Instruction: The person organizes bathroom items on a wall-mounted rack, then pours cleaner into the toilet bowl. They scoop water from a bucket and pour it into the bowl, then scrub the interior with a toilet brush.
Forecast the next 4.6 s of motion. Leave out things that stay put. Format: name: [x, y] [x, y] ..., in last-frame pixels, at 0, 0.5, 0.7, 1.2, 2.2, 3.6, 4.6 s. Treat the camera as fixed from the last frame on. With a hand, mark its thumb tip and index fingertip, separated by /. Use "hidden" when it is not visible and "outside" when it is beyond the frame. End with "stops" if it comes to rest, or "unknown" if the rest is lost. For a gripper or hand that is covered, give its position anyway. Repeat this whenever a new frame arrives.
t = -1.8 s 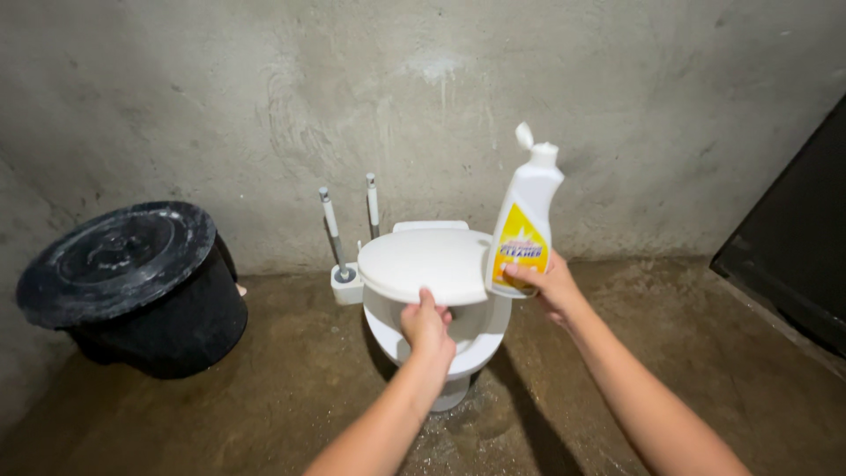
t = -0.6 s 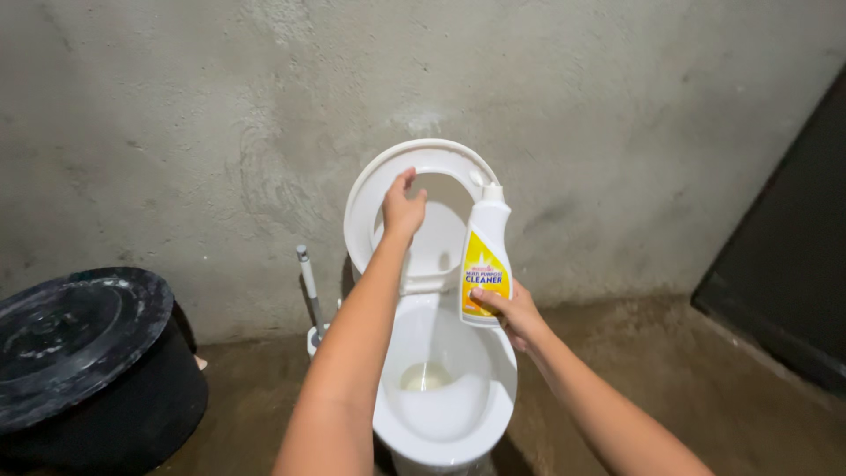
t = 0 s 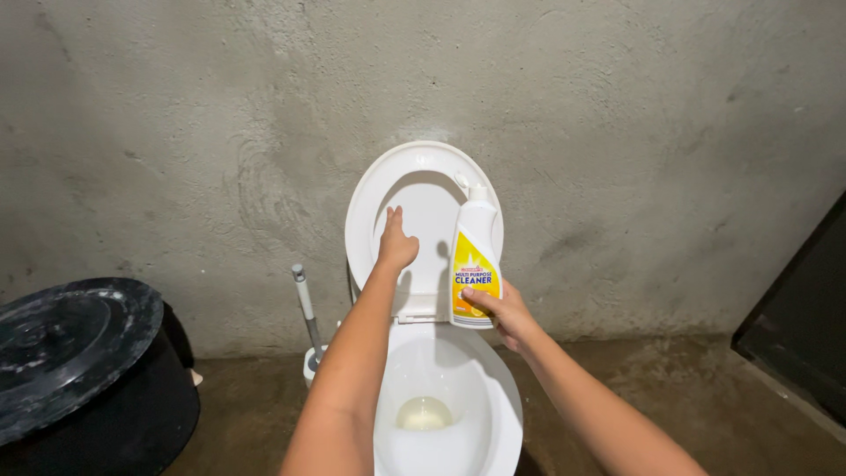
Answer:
white cleaner bottle with yellow label: [475, 259] [463, 266] [456, 272] [442, 290] [445, 308] [411, 266] [371, 248]
white toilet seat and lid: [423, 227] [447, 237] stops
left hand: [409, 240]/[397, 205] [440, 268]/[451, 276] [460, 328]/[448, 310] [408, 309]/[394, 269] [469, 338]/[450, 300] [433, 271]/[415, 254] [391, 256]/[371, 238]
right hand: [467, 291]/[467, 279] [463, 291]/[457, 283] [458, 296]/[449, 288] [470, 319]/[482, 310] [459, 305]/[453, 290] [452, 318]/[443, 281] [418, 307]/[407, 267]

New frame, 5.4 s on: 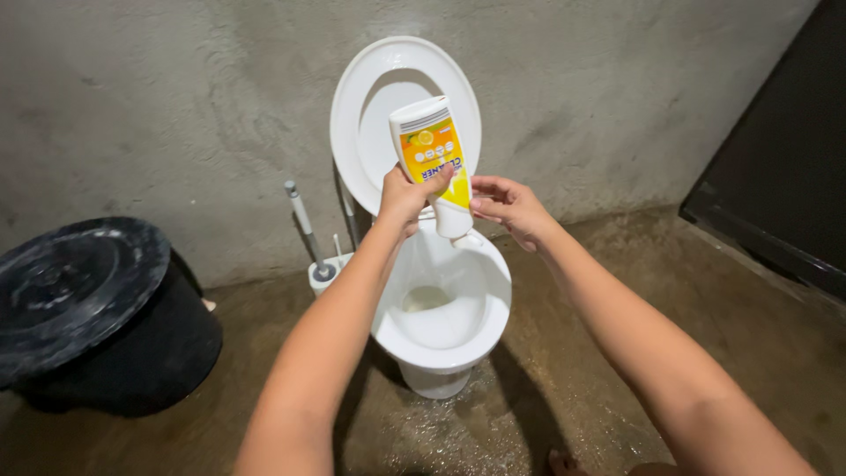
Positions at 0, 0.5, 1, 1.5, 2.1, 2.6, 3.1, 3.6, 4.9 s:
white cleaner bottle with yellow label: [435, 167] [457, 138] [411, 113] [392, 113] [444, 124] [451, 151] [404, 147] [383, 158] [387, 228]
left hand: [449, 169]/[439, 158] [476, 145]/[459, 132] [432, 125]/[408, 111] [414, 126]/[390, 110] [464, 134]/[445, 119] [466, 157]/[455, 143] [424, 159]/[410, 143] [403, 164]/[389, 154] [376, 216]/[391, 218]
right hand: [476, 204]/[469, 184] [493, 186]/[485, 159] [448, 178]/[442, 136] [427, 182]/[423, 134] [478, 180]/[476, 143] [483, 200]/[474, 178] [435, 200]/[430, 177] [431, 210]/[424, 188] [440, 224]/[429, 210]

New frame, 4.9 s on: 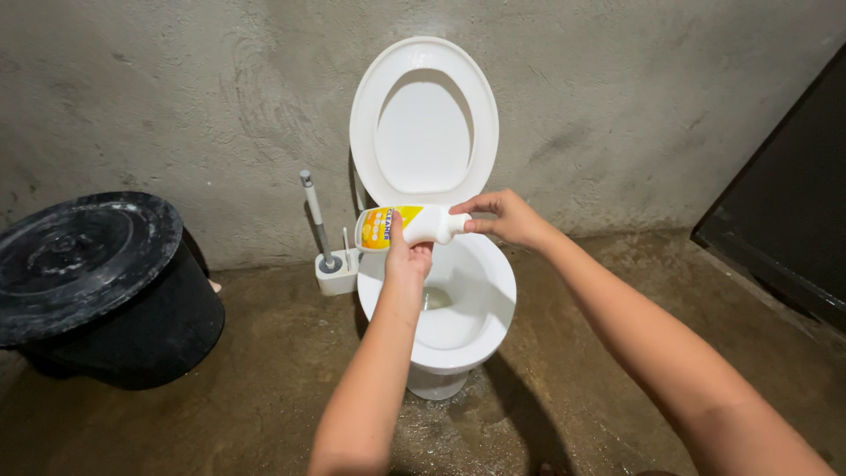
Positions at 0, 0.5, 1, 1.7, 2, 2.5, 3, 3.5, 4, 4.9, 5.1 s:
white cleaner bottle with yellow label: [407, 226] [426, 226] [456, 212] [455, 179] [466, 114] outside hidden hidden hidden hidden hidden
left hand: [395, 212]/[408, 215] [404, 220]/[429, 210] [433, 241]/[450, 250] [451, 212]/[453, 196] [458, 157]/[457, 144] outside/[574, 1] unknown
right hand: [466, 228]/[455, 212] [445, 228]/[449, 199] [458, 191]/[467, 173] [480, 144]/[459, 148] [499, 125]/[471, 132] outside unknown

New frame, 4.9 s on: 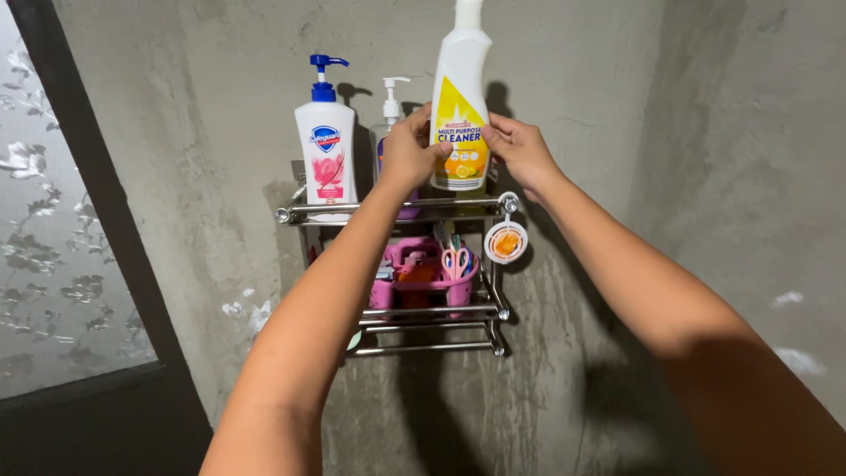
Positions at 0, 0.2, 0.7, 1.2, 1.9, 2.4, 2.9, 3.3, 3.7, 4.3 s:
white cleaner bottle with yellow label: [460, 100] [460, 111] [454, 136] [458, 132] [469, 156] [469, 156] hidden hidden hidden hidden
left hand: [449, 149]/[440, 106] [447, 150]/[434, 110] [441, 165]/[433, 137] [441, 147]/[441, 117] [392, 192]/[384, 151] [217, 303]/[190, 246] outside unknown
right hand: [482, 127]/[472, 115] [478, 135]/[470, 123] [471, 152]/[467, 134] [476, 158]/[478, 136] [425, 206]/[422, 153] [269, 300]/[248, 236] outside unknown

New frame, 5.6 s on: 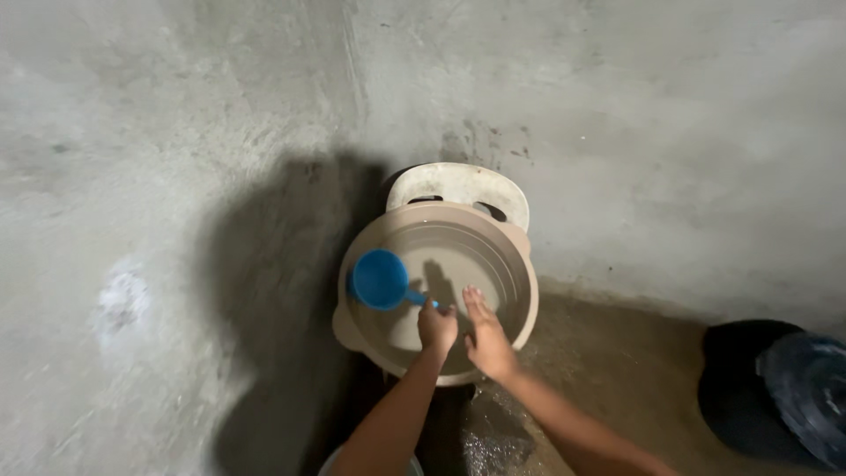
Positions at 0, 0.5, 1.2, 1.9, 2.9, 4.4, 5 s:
blue plastic water dipper: [383, 282] [389, 301] [502, 326] outside outside outside outside
left hand: [454, 307]/[436, 300] [441, 311]/[440, 319] [484, 358]/[480, 359] outside outside outside outside
right hand: [472, 336]/[468, 287] [483, 352]/[476, 303] [545, 380]/[546, 332] outside outside outside outside

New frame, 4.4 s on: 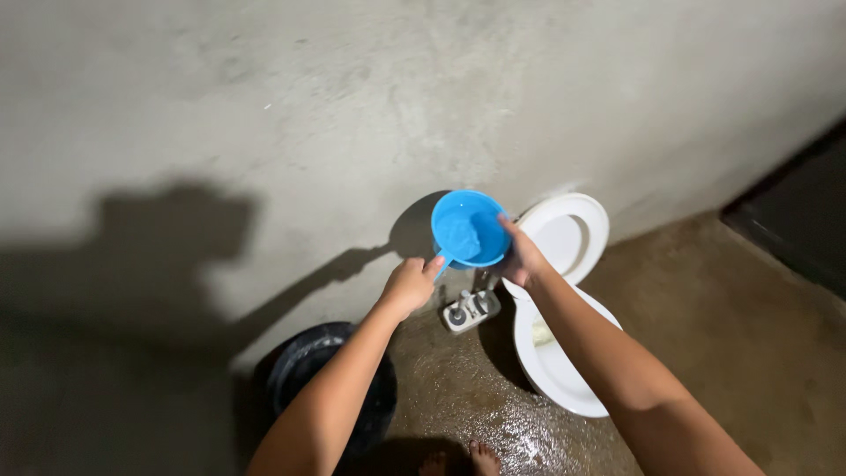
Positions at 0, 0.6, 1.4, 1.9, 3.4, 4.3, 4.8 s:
blue plastic water dipper: [471, 230] [630, 290] [693, 356] [658, 359] [560, 326] [648, 383] [677, 415]
grey and white toilet brush with round head: [463, 307] [463, 307] [463, 307] [463, 307] [514, 319] [657, 400] [698, 420]
left hand: [442, 257]/[427, 278] [564, 278]/[553, 298] [636, 336]/[635, 338] [619, 332]/[618, 336] [497, 267]/[494, 259] [649, 316]/[648, 304] [665, 337]/[645, 339]
right hand: [502, 216]/[486, 225] [642, 324]/[654, 296] [717, 380]/[728, 356] [678, 373]/[681, 357] [577, 338]/[574, 327] [666, 398]/[664, 389] [694, 434]/[689, 427]

